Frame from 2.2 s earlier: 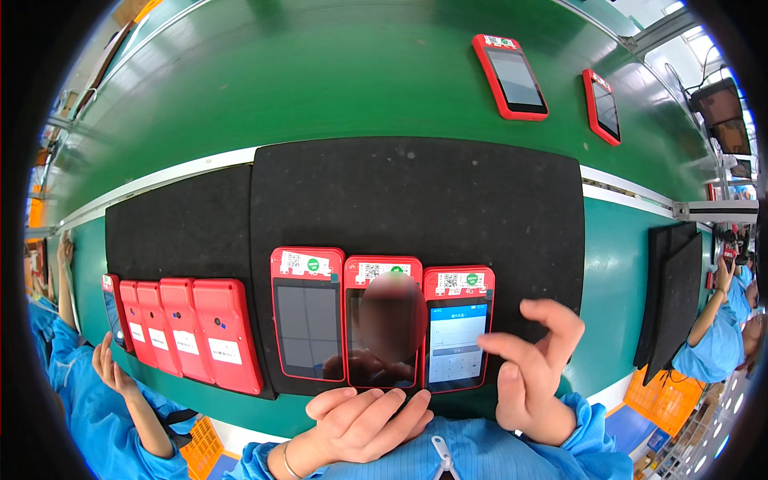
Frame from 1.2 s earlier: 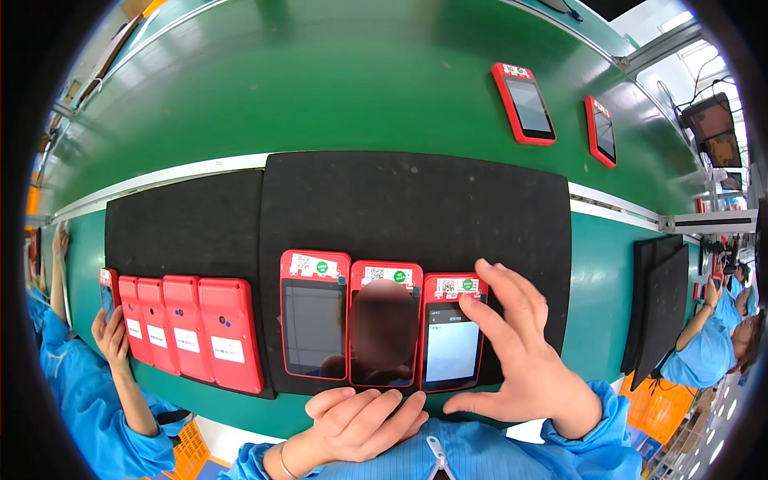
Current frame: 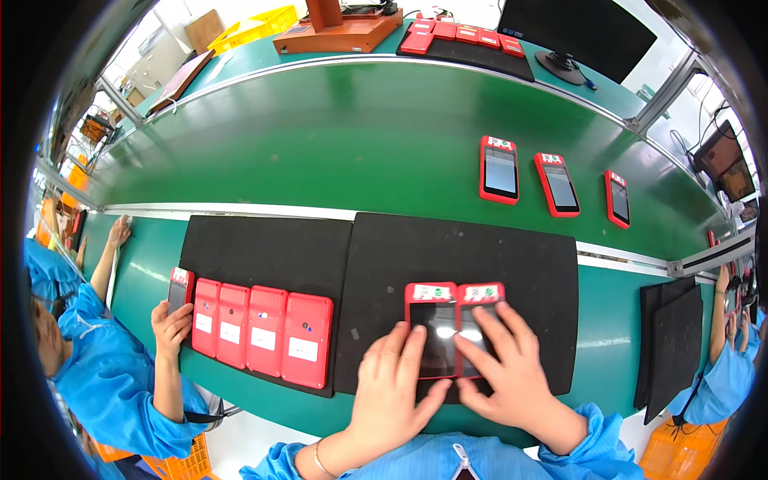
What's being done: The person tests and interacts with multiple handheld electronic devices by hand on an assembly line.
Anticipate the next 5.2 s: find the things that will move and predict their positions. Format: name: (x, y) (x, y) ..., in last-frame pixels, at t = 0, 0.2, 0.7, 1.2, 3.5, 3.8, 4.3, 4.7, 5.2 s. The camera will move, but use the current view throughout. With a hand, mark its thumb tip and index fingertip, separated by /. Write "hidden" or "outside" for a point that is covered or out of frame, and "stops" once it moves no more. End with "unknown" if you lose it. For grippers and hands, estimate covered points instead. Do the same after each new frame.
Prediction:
red handheld touchscreen terminal: (482, 329) (518, 312) (525, 309) (511, 315) (500, 315) (499, 314) (499, 314) (499, 316) (493, 316)
red handheld touchscreen terminal: (432, 330) (453, 328) (452, 310) (439, 323) (425, 324) (424, 324) (425, 324) (425, 324) (424, 316)
left hand: (442, 384)/(419, 330) (476, 374)/(442, 310) (446, 342)/(430, 291) (436, 356)/(414, 304) (427, 352)/(404, 307) (430, 351)/(405, 307) unknown
right hand: (470, 380)/(459, 341) (508, 357)/(506, 329) (513, 332)/(544, 292) (502, 338)/(538, 290) (492, 337)/(524, 286) (491, 337)/(522, 285) (490, 336)/(523, 282) (490, 339)/(524, 284) (480, 339)/(517, 282)

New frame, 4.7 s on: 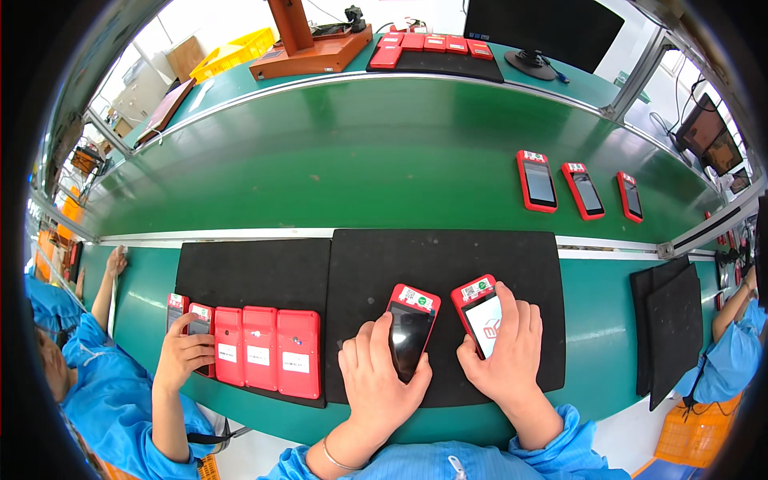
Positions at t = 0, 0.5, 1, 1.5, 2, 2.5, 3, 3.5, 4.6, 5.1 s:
red handheld touchscreen terminal: (482, 316) (475, 317) (492, 321) (487, 316) (477, 314) (481, 326) (472, 334) stops
red handheld touchscreen terminal: (409, 330) (408, 322) (423, 324) (420, 319) (413, 322) (412, 331) (423, 335) stops
left hand: (416, 360)/(387, 316) (418, 357)/(384, 315) (434, 348)/(399, 307) (433, 342)/(396, 302) (425, 353)/(393, 307) (426, 363)/(385, 315) (431, 388)/(401, 336) (435, 378)/(410, 333) (431, 378)/(411, 337) (430, 381)/(394, 334)
right hand: (476, 339)/(503, 282) (467, 341)/(496, 281) (475, 332)/(507, 277) (471, 329)/(506, 274) (471, 334)/(498, 276) (469, 353)/(505, 293) (479, 363)/(483, 325) stops

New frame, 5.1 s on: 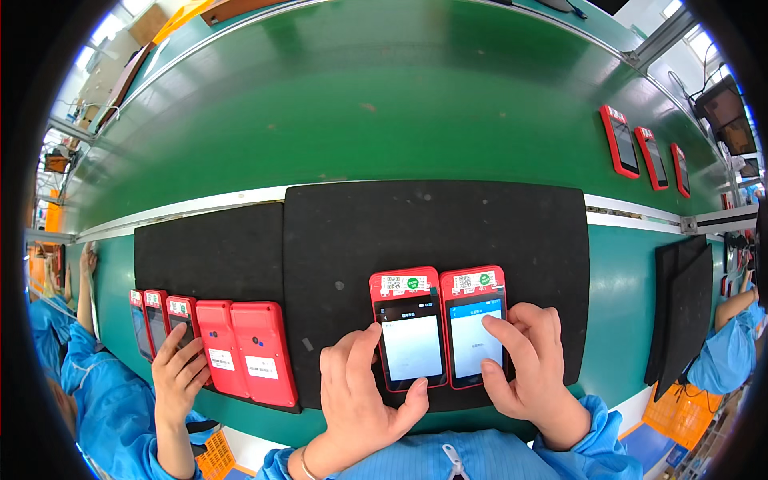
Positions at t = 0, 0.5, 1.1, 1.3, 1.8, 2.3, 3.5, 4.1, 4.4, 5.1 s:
right hand: (483, 361)/(488, 321) (479, 360)/(484, 314) (480, 355)/(470, 323) (477, 355)/(468, 321) (475, 355)/(471, 318) (482, 350)/(485, 305) (480, 353)/(468, 320) (488, 351)/(476, 315) (489, 349)/(481, 310) (493, 345)/(489, 303)

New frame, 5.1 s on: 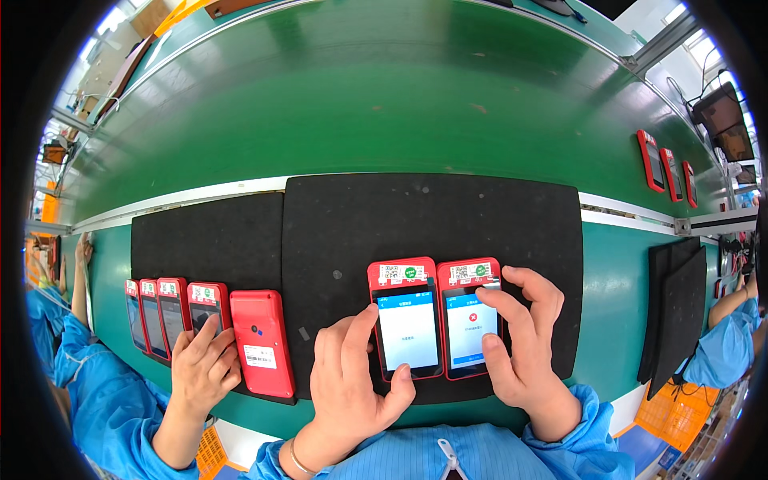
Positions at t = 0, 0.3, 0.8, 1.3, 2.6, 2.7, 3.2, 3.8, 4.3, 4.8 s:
left hand: (406, 364)/(370, 311) (406, 364)/(371, 311) (407, 366)/(375, 310) (401, 364)/(369, 309) (404, 402)/(395, 376) stops
right hand: (489, 336)/(485, 294) (481, 341)/(468, 311) (485, 343)/(473, 305) (490, 341)/(481, 304) (482, 394)/(466, 371) stops

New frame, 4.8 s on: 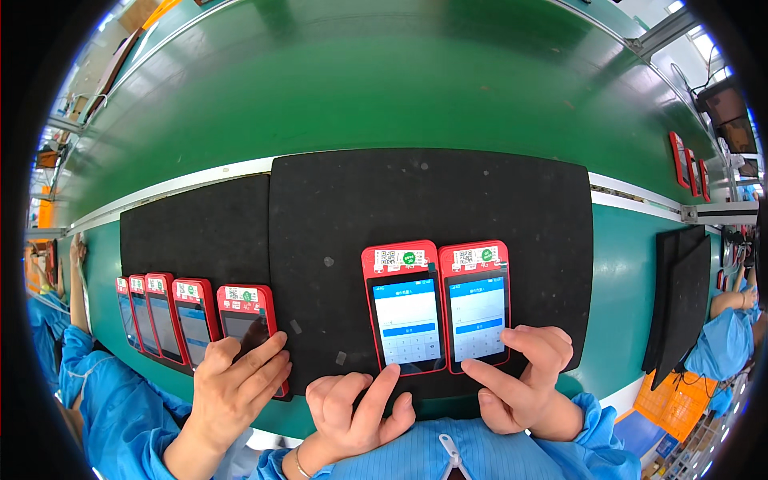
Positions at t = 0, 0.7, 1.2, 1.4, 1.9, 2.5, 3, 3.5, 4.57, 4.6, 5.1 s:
left hand: (403, 394)/(393, 368) (405, 394)/(395, 369) (406, 398)/(394, 377) (413, 396)/(395, 364) (426, 389)/(395, 347) (421, 374)/(383, 324) (412, 374)/(352, 312) (422, 376)/(386, 311) (420, 389)/(387, 312) (421, 390)/(382, 313) (421, 410)/(381, 369)
right hand: (484, 391)/(472, 364) (485, 389)/(471, 364) (489, 388)/(482, 355) (489, 376)/(492, 334) (493, 373)/(495, 333) (493, 348)/(489, 309) (496, 351)/(498, 306) (487, 358)/(499, 310) (484, 355)/(489, 302) (481, 353)/(482, 307) (446, 346)/(433, 306)

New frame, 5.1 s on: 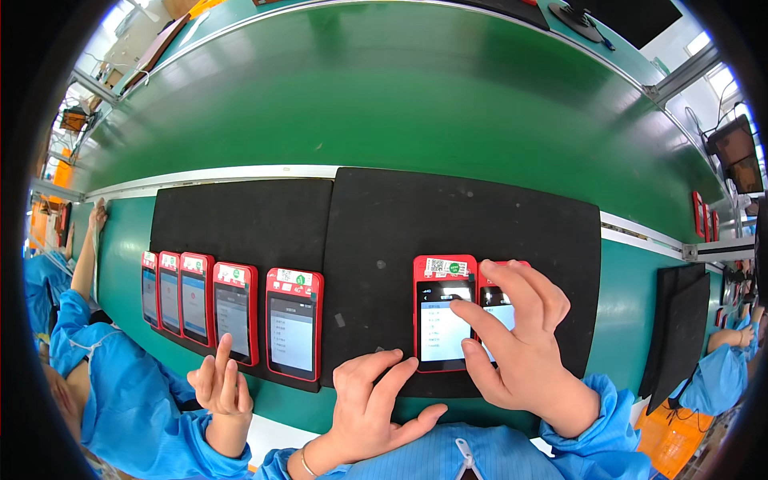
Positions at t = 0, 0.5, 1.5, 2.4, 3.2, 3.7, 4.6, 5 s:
red handheld touchscreen terminal: (503, 314) (504, 318) (541, 120) stops
red handheld touchscreen terminal: (445, 313) (445, 313) (447, 303) (492, 301) (495, 306) (502, 312) (485, 303) (485, 305)
left hand: (439, 410)/(411, 365) (431, 398)/(409, 352) (458, 385)/(415, 313) (454, 359)/(454, 301) (455, 366)/(455, 301) (455, 370)/(467, 317) (458, 367)/(448, 301) (456, 368)/(446, 303)
right hand: (473, 345)/(467, 309) (505, 382)/(512, 275) (490, 323)/(483, 288) (496, 309)/(502, 266) (513, 310)/(507, 264) (490, 314)/(506, 270) (491, 340)/(511, 243) (491, 337)/(508, 246)

